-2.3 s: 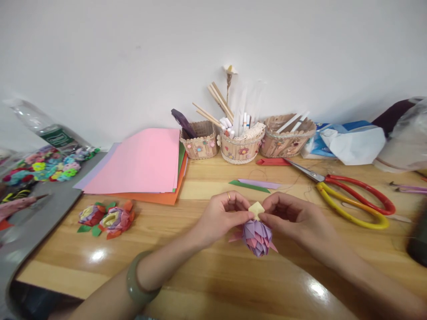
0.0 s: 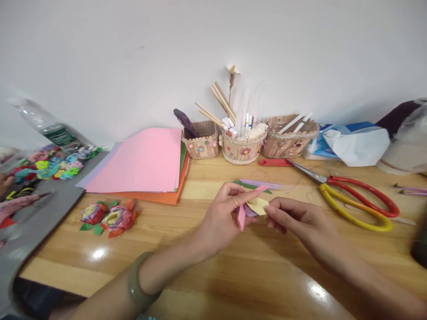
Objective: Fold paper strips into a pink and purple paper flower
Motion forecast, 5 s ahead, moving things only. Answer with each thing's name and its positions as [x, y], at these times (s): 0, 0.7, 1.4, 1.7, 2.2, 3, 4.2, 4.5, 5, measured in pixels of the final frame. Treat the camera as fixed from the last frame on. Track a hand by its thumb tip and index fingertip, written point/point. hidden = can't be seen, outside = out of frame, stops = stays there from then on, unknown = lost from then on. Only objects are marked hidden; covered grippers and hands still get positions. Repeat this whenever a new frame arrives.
pink and purple paper flower: [252, 207] [251, 205] [251, 209] [248, 208] [263, 228] [258, 239] [259, 238] [260, 231] [248, 213]
left hand: [262, 221]/[265, 190] [261, 220]/[262, 188] [256, 206]/[258, 197] [246, 195]/[251, 192] [253, 200]/[266, 206] [263, 218]/[250, 217] [262, 216]/[254, 214] [273, 229]/[276, 233] [256, 219]/[252, 198]
right hand: [263, 206]/[271, 227] [260, 209]/[274, 230] [255, 215]/[265, 229] unknown

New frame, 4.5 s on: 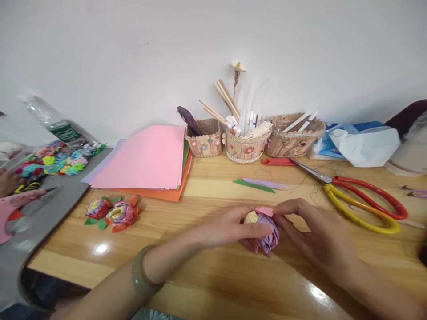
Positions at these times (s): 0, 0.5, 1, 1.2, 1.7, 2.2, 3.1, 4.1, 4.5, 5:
pink and purple paper flower: [263, 229] [251, 211] [250, 212] [250, 212] [254, 209] [265, 223] [261, 223] [262, 235] [258, 233] [256, 235]
left hand: [277, 227]/[279, 233] [259, 218]/[255, 196] [270, 224]/[253, 205] [270, 225]/[253, 205] [279, 235]/[253, 199] [245, 184]/[280, 199] [262, 205]/[268, 213] [266, 215]/[255, 213] stops
right hand: [275, 213]/[272, 217] [264, 215]/[268, 231] [260, 214]/[269, 231] [260, 216]/[267, 232] [271, 203]/[275, 215] [269, 204]/[262, 206] [264, 206]/[254, 203] [263, 213]/[267, 219] [261, 212]/[263, 221] [261, 218]/[259, 221]

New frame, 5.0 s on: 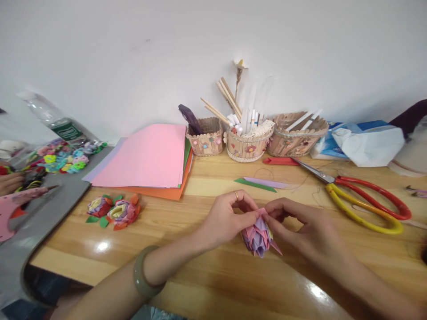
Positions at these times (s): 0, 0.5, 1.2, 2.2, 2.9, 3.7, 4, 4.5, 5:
pink and purple paper flower: [258, 234] [259, 233] [257, 211] [257, 213] [255, 193] [264, 217] [262, 221] [264, 228] [262, 231]
left hand: [266, 211]/[256, 213] [261, 210]/[259, 208] [271, 232]/[271, 203] [279, 236]/[264, 199] [251, 192]/[261, 185] [254, 194]/[268, 201] [263, 203]/[265, 207] [266, 210]/[257, 210] [266, 212]/[254, 209]
right hand: [263, 217]/[261, 220] [266, 215]/[260, 215] [284, 208]/[276, 205] [271, 207]/[274, 225] [275, 201]/[261, 191] [274, 202]/[265, 214] [267, 208]/[259, 215] [267, 211]/[259, 214] [263, 212]/[260, 215]

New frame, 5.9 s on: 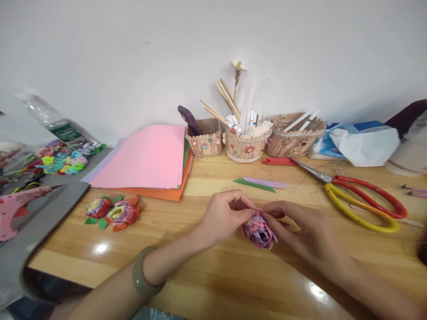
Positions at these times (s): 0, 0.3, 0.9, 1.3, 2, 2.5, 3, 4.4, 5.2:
pink and purple paper flower: [259, 230] [261, 230] [250, 203] [251, 205] [257, 207] [271, 221] [263, 224] [259, 228] [252, 200]
left hand: [259, 213]/[254, 212] [259, 210]/[256, 209] [264, 215]/[254, 191] [268, 216]/[250, 195] [268, 220]/[264, 194] [253, 194]/[276, 210] [263, 207]/[265, 205] [266, 211]/[255, 211] [264, 215]/[253, 189]
right hand: [267, 218]/[258, 215] [269, 217]/[261, 216] [276, 207]/[271, 204] [262, 209]/[264, 221] [280, 199]/[276, 200] [274, 205]/[265, 207] [264, 207]/[255, 199] [260, 209]/[260, 214] [278, 204]/[275, 206]

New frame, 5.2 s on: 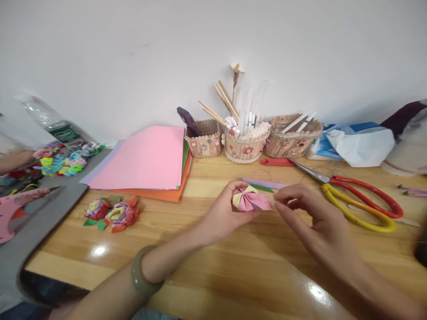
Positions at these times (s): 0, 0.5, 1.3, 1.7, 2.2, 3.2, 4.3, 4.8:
pink and purple paper flower: [251, 201] [250, 204] [250, 199] [260, 214] [259, 218] [260, 225] [252, 198] [260, 209]
left hand: [263, 216]/[252, 190] [261, 214]/[249, 192] [257, 205]/[255, 196] [238, 186]/[277, 209] [233, 188]/[278, 196] [247, 191]/[274, 205] [255, 202]/[257, 185] [246, 188]/[266, 201]
right hand: [276, 204]/[273, 206] [262, 207]/[270, 223] [273, 207]/[270, 195] [261, 224]/[256, 191] [241, 241]/[246, 196] [245, 242]/[246, 211] [265, 214]/[257, 188] [254, 217]/[250, 197]

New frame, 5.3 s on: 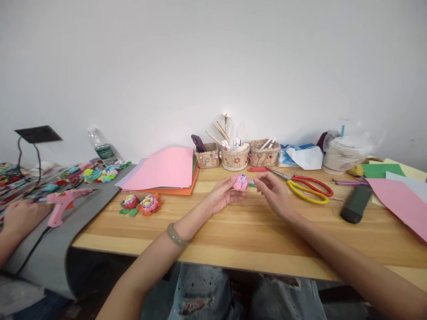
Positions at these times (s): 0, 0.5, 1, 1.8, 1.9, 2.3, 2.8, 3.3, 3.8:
left hand: [237, 179]/[243, 181] [243, 188]/[241, 175] [244, 187]/[238, 167] [246, 187]/[243, 173] [246, 187]/[242, 174] [244, 186]/[239, 174] stops
right hand: [254, 180]/[252, 181] [244, 188]/[246, 185] [244, 188]/[244, 189] [247, 187]/[245, 191] [247, 187]/[246, 191] [245, 186]/[243, 189] [247, 188]/[245, 191] [246, 186]/[244, 189] [245, 187]/[247, 193]

